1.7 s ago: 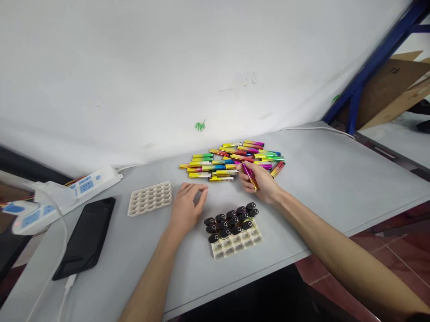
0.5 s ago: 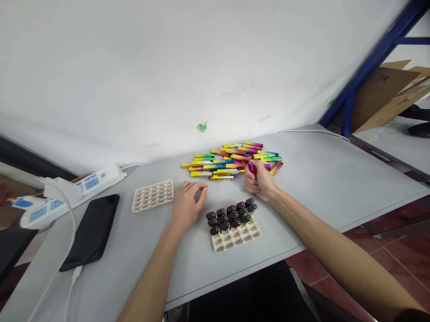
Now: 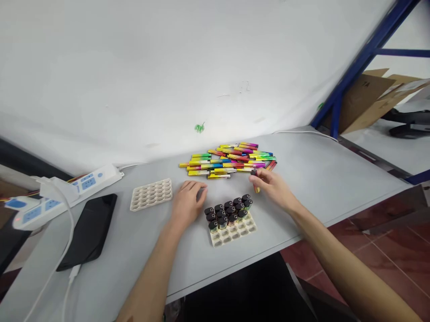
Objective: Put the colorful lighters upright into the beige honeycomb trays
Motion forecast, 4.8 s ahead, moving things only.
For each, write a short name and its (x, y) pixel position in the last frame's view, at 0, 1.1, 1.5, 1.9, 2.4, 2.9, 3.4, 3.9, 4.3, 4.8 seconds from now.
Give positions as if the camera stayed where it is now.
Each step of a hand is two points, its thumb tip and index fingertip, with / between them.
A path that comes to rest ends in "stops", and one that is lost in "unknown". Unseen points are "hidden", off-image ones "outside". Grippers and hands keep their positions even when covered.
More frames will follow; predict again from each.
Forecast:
purple and gold lighter: (255, 181) (251, 214) stops
red and gold lighter: (271, 166) (271, 166) (271, 166) (272, 169) (273, 181) (252, 176) (254, 175) (252, 177) (254, 187) (220, 237)
silver and gold lighter: (219, 176) (219, 176) (219, 176) (219, 176) (219, 176) (219, 176) (219, 176) (220, 181) (211, 193) (211, 195)
left hand: (205, 189)/(207, 189) (205, 192)/(207, 191) (205, 192)/(207, 191) (205, 192)/(207, 191) (205, 192)/(207, 191) (205, 190)/(207, 190) (205, 190)/(207, 189) (208, 194)/(212, 183) (210, 194)/(205, 196) (210, 197)/(212, 193)
right hand: (250, 175)/(253, 183) (257, 216)/(255, 211) (256, 216)/(250, 208) (267, 177)/(269, 174) (271, 186)/(270, 182) (248, 164)/(254, 181) (251, 162)/(255, 181) (251, 164)/(250, 182) (250, 179)/(253, 185) (221, 242)/(218, 235)

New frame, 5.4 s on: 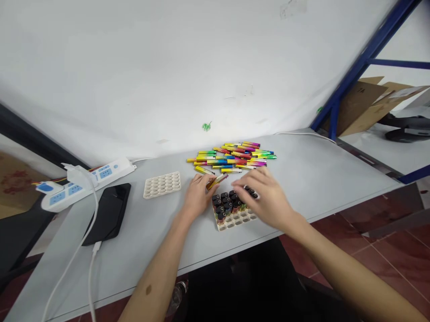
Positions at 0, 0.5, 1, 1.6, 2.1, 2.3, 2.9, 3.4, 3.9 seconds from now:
silver and gold lighter: (217, 182) (221, 178) (248, 160) (249, 167) (250, 167) (250, 168) (249, 169) (239, 206) (230, 214)
silver and gold lighter: (205, 171) (205, 171) (205, 178) (208, 181) stops
left hand: (217, 185)/(217, 180) (219, 182)/(218, 175) (206, 181)/(209, 175) (210, 184)/(209, 181) (210, 184)/(209, 181) (210, 184)/(209, 181) (210, 183)/(210, 179) (213, 184)/(213, 178) (214, 186)/(213, 177)
right hand: (236, 188)/(232, 188) (231, 172)/(233, 173) (243, 160)/(247, 164) (250, 158)/(250, 175) (249, 159)/(252, 175) (251, 160)/(252, 175) (244, 164)/(245, 172) (249, 206)/(246, 196) (234, 218)/(228, 211)

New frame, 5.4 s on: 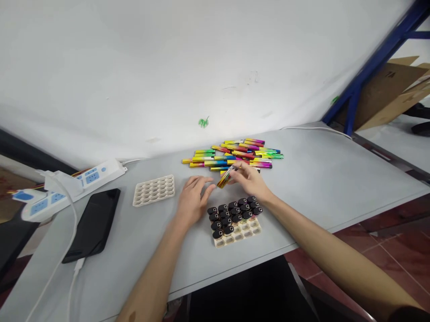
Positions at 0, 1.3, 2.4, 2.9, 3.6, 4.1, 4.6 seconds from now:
silver and gold lighter: (226, 177) (257, 166) (244, 228) (241, 228) stops
silver and gold lighter: (250, 176) (250, 176) (250, 176) (250, 176) (251, 170) (264, 160) (262, 165)
right hand: (230, 172)/(231, 171) (256, 154)/(255, 170) (247, 237)/(243, 226) (249, 235)/(244, 227) (258, 176)/(259, 173) (264, 151)/(263, 157) (258, 158)/(258, 166)

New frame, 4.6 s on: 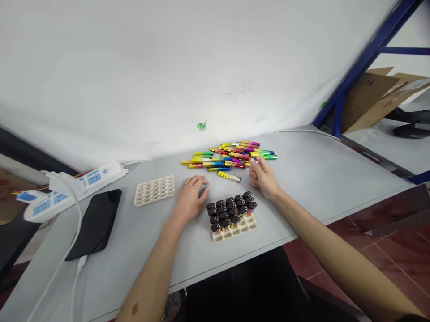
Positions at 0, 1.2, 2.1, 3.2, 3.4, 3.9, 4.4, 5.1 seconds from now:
silver and gold lighter: (256, 164) (258, 168) (247, 222) (245, 219) stops
silver and gold lighter: (229, 176) (229, 176) (229, 176) (229, 176) (227, 179) (246, 166) (248, 165) (255, 168)
right hand: (252, 158)/(253, 165) (260, 156)/(254, 172) (249, 224)/(248, 216) (239, 184)/(240, 177) (238, 182)/(240, 179) (245, 158)/(241, 165) (244, 162)/(245, 172) (256, 156)/(256, 176)

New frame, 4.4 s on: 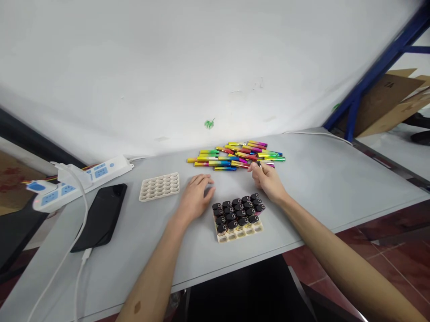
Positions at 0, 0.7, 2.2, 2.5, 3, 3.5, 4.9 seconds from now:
silver and gold lighter: (258, 165) (264, 169) (263, 218) stops
red and gold lighter: (241, 165) (241, 165) (241, 165) (241, 165) (241, 163) (251, 163) (264, 162)
left hand: (212, 187)/(214, 185) (213, 188)/(214, 186) (213, 188)/(215, 186) (212, 188)/(214, 186) (211, 187)/(214, 186) (217, 170)/(216, 173) (221, 177)/(221, 174)
right hand: (253, 163)/(252, 173) (264, 157)/(264, 177) (267, 218)/(264, 209) (267, 214)/(267, 213) (245, 165)/(246, 161) (254, 156)/(251, 157) (266, 148)/(267, 168)

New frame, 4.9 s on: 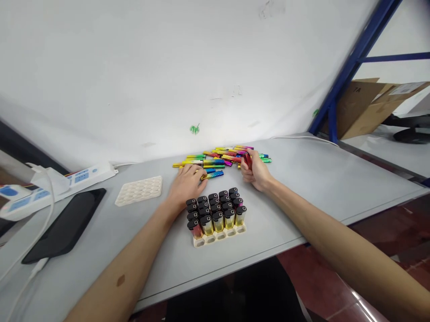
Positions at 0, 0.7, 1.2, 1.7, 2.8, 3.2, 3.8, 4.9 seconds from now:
red and gold lighter: (247, 161) (249, 163) (241, 167) (207, 229) (198, 237) stops
blue and gold lighter: (212, 175) (209, 178) (209, 178) (211, 178) (214, 170) (235, 165) (243, 165) (229, 167)
blue and gold lighter: (204, 165) (204, 165) (204, 165) (204, 165) (204, 165) (209, 172) (208, 180) (214, 179)
left hand: (205, 179)/(206, 177) (207, 182)/(207, 180) (210, 183)/(210, 177) (206, 182)/(210, 180) (206, 177)/(211, 167) (210, 179)/(212, 167) (210, 182)/(209, 179) (212, 185)/(211, 180)
right hand: (246, 146)/(249, 166) (247, 150)/(250, 167) (234, 155)/(240, 168) (207, 229)/(210, 214) (216, 175)/(220, 172) (230, 157)/(235, 161) (240, 152)/(243, 169) (226, 159)/(230, 171)

